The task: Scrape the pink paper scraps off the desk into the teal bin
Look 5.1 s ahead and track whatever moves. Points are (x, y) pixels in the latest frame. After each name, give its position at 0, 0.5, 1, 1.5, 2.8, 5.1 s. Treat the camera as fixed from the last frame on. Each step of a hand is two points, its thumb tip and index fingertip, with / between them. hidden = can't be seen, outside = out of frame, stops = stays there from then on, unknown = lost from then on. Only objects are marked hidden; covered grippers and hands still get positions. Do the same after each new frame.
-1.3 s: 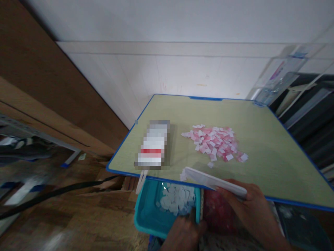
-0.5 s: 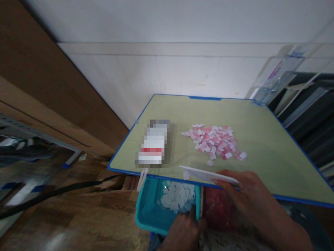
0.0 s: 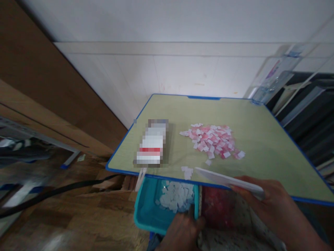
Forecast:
white plastic scraper: (229, 182) (220, 181) (219, 180) (217, 180) (262, 179) (273, 181)
left hand: outside/(200, 227) outside/(202, 227) outside/(202, 228) (205, 242)/(201, 228) outside/(201, 228) outside/(200, 229)
right hand: (233, 188)/(223, 187) (223, 185)/(217, 190) (222, 185)/(215, 189) (220, 185)/(214, 191) (266, 188)/(260, 186) (276, 189)/(270, 188)

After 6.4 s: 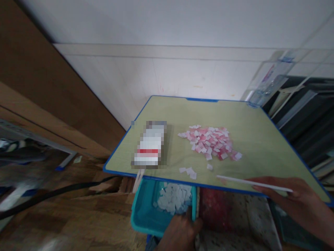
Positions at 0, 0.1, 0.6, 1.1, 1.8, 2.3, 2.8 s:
white plastic scraper: (254, 183) (253, 177) (229, 168) (223, 170) (227, 181) (217, 175) (205, 180)
small bunch of pale paper scraps: (188, 172) (188, 172) (188, 172) (188, 172) (182, 174) (178, 175) (173, 179)
pale paper scrap: (210, 167) (210, 167) (202, 166) hidden hidden hidden hidden
right hand: (257, 188)/(247, 187) (257, 185)/(246, 182) (232, 171)/(224, 170) (225, 175)/(221, 177) (228, 188)/(223, 186) (219, 181)/(213, 180) (210, 185)/(202, 186)

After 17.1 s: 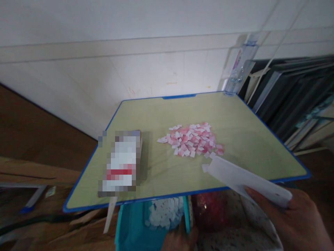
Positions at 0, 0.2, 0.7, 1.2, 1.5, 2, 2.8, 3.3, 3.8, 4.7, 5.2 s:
white plastic scraper: (248, 181) (254, 178) (245, 187) (239, 172) (245, 178) (241, 174) (241, 176) (248, 189) (246, 190) (248, 181) (243, 182)
pale paper scrap: (206, 168) (206, 168) (203, 172) (203, 172) (203, 172) (203, 172) (203, 172) (203, 171) (200, 177) stops
left hand: (186, 242)/(195, 231) (186, 242)/(195, 232) (186, 245)/(196, 233) (187, 245)/(196, 233) (186, 247)/(195, 234) (185, 248)/(195, 233) (185, 245)/(195, 233) (186, 249)/(194, 235) outside/(195, 235) outside/(196, 234) outside/(195, 237)
right hand: (250, 194)/(244, 193) (254, 189)/(249, 191) (247, 194)/(243, 194) (239, 179)/(236, 178) (245, 184)/(240, 184) (242, 184)/(237, 183) (245, 185)/(236, 180) (250, 196)/(239, 189) (247, 198)/(240, 196) (248, 189)/(241, 185) (246, 191)/(239, 186)

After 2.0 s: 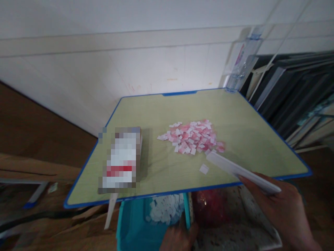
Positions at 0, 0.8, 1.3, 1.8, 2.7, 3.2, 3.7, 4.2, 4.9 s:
white plastic scraper: (242, 172) (243, 174) (250, 187) (248, 188) (250, 179) (245, 180) (254, 182) (257, 180) (255, 182)
pale paper scrap: hidden hidden hidden (206, 172) (206, 170) (206, 170) (211, 160) (211, 160) (211, 163)
left hand: (186, 243)/(195, 229) (185, 241)/(195, 228) (186, 245)/(194, 231) outside/(195, 231) outside/(196, 230) outside/(195, 233) outside/(196, 230) stops
right hand: (244, 182)/(238, 181) (247, 183)/(238, 178) (252, 194)/(241, 187) (248, 196)/(241, 194) (249, 187)/(242, 183) (247, 189)/(240, 184) (252, 189)/(247, 187) (259, 190)/(255, 185) (254, 193)/(250, 190)

